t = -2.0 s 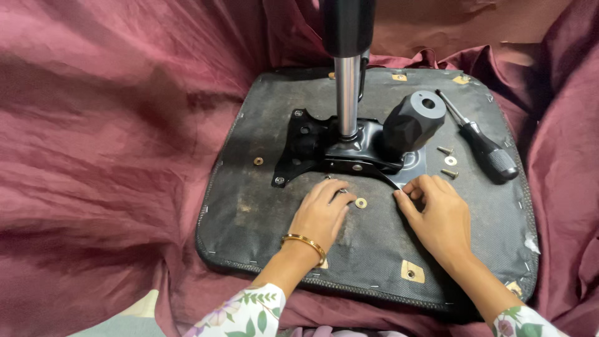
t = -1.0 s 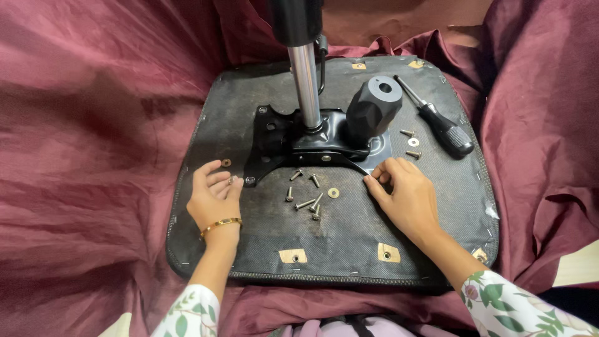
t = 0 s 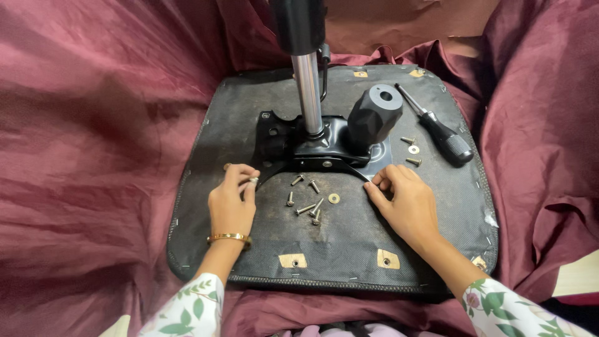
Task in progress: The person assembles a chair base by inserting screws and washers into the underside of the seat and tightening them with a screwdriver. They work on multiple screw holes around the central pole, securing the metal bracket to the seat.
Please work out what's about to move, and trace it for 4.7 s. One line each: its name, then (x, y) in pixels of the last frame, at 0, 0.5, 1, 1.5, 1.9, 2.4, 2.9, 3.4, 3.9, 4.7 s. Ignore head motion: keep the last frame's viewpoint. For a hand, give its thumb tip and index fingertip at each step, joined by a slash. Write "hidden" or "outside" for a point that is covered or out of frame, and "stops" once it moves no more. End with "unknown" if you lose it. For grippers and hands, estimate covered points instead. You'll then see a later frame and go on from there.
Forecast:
left hand: (252, 182)/(251, 172) (251, 183)/(245, 167) (254, 182)/(231, 157) (251, 188)/(242, 162) (255, 184)/(242, 158) (255, 184)/(251, 167) (256, 183)/(251, 170) (250, 185)/(258, 174) (250, 183)/(252, 172) (259, 183)/(253, 174)

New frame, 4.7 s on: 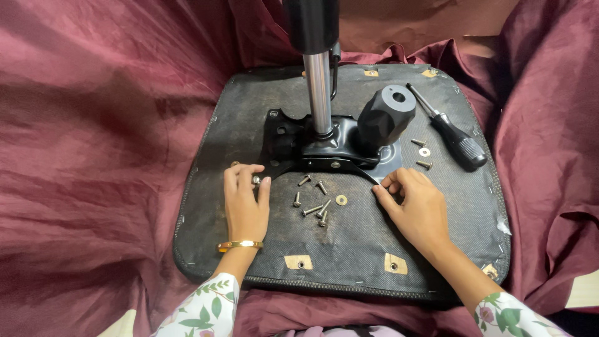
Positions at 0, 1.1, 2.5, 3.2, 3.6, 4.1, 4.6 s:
left hand: (267, 181)/(261, 171) (260, 175)/(261, 168) (263, 175)/(253, 165) (263, 174)/(251, 160) (263, 176)/(260, 162) (265, 179)/(258, 172) (262, 184)/(255, 167)
right hand: (375, 190)/(389, 187) (375, 191)/(388, 188) (378, 193)/(391, 189) (378, 191)/(391, 189) (380, 191)/(391, 189) (380, 193)/(391, 191) (432, 164)/(445, 145)

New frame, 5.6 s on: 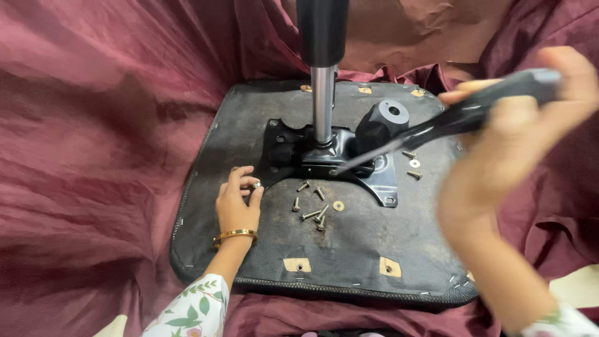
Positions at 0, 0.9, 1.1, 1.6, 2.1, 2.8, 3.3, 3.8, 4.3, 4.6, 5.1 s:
black-handled screwdriver: (454, 120) (248, 135) (227, 130) (215, 122) (251, 123) (241, 135) (242, 137) (233, 136) (244, 140) (242, 148) (235, 137)
left hand: (260, 189)/(251, 169) (260, 187)/(257, 178) (259, 188)/(256, 182) (262, 186)/(258, 179) (263, 185)/(262, 180) (260, 183)/(258, 181) (264, 180)/(262, 180) (267, 181)/(262, 176) (266, 180)/(262, 179) (265, 184)/(260, 180) (265, 178)/(262, 175)
right hand: (518, 127)/(535, 98) (237, 134)/(248, 90) (206, 137)/(217, 92) (218, 119)/(202, 82) (227, 118)/(240, 92) (221, 136)/(240, 109) (230, 144)/(230, 109) (232, 133)/(230, 109) (250, 147)/(225, 123) (222, 151)/(222, 128) (232, 138)/(225, 108)

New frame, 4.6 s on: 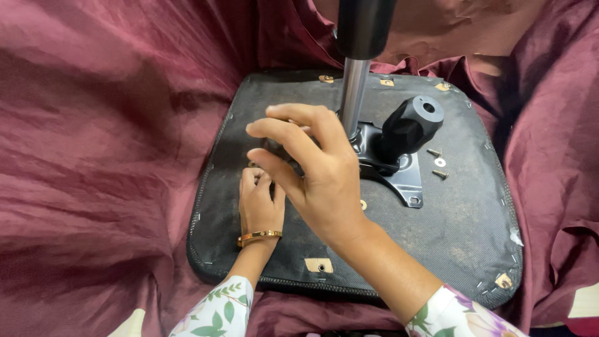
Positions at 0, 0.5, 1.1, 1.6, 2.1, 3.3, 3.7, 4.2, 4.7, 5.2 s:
black-handled screwdriver: (278, 148) (272, 135) (273, 132) (286, 134) (290, 134) (293, 128) (280, 132) (280, 131) (290, 134) (294, 132)
right hand: (252, 150)/(256, 124) (264, 135)/(259, 102) (274, 136)/(262, 100) (261, 138)/(276, 109) (268, 134)/(276, 93) (277, 129)/(287, 95) (277, 129)/(270, 89) (261, 142)/(266, 95) (297, 133)/(282, 98) (303, 119)/(283, 85)

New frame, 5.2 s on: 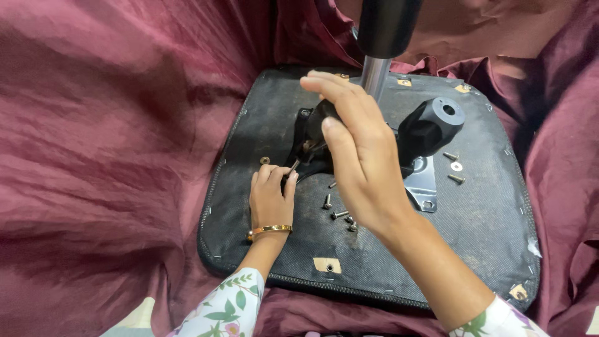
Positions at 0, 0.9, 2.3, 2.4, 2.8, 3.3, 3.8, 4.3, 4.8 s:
black-handled screwdriver: (315, 131) (306, 131) (303, 122) (301, 121) (306, 122) (289, 129) (304, 127) (298, 128) (298, 130)
left hand: (295, 174)/(289, 175) (296, 174)/(292, 169) (295, 170)/(294, 168) (295, 172)/(295, 166) (297, 172)/(291, 168) (294, 173)/(291, 160) (298, 175)/(291, 155) (295, 178)/(292, 154) (301, 177)/(289, 164)
right hand: (326, 118)/(307, 83) (297, 128)/(314, 97) (315, 126)/(328, 97) (311, 124)/(317, 93) (321, 121)/(306, 84) (297, 129)/(292, 92) (288, 129)/(308, 79) (298, 135)/(294, 80) (287, 139)/(295, 94)

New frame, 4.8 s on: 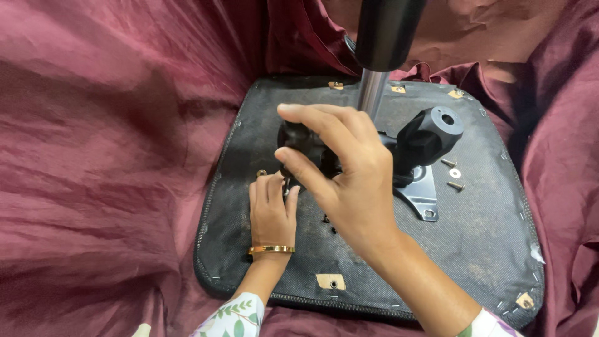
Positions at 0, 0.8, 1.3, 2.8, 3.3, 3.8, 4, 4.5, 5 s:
black-handled screwdriver: (294, 145) (292, 153) (289, 152) (304, 150) (314, 147) (280, 161) (291, 159) (298, 162) (311, 161)
right hand: (283, 155)/(290, 109) (292, 167)/(277, 117) (298, 162)/(281, 108) (316, 151)/(303, 106) (296, 152)/(315, 114) (292, 171)/(275, 138) (288, 168)/(289, 135) (289, 178)/(279, 139) (292, 174)/(303, 138)

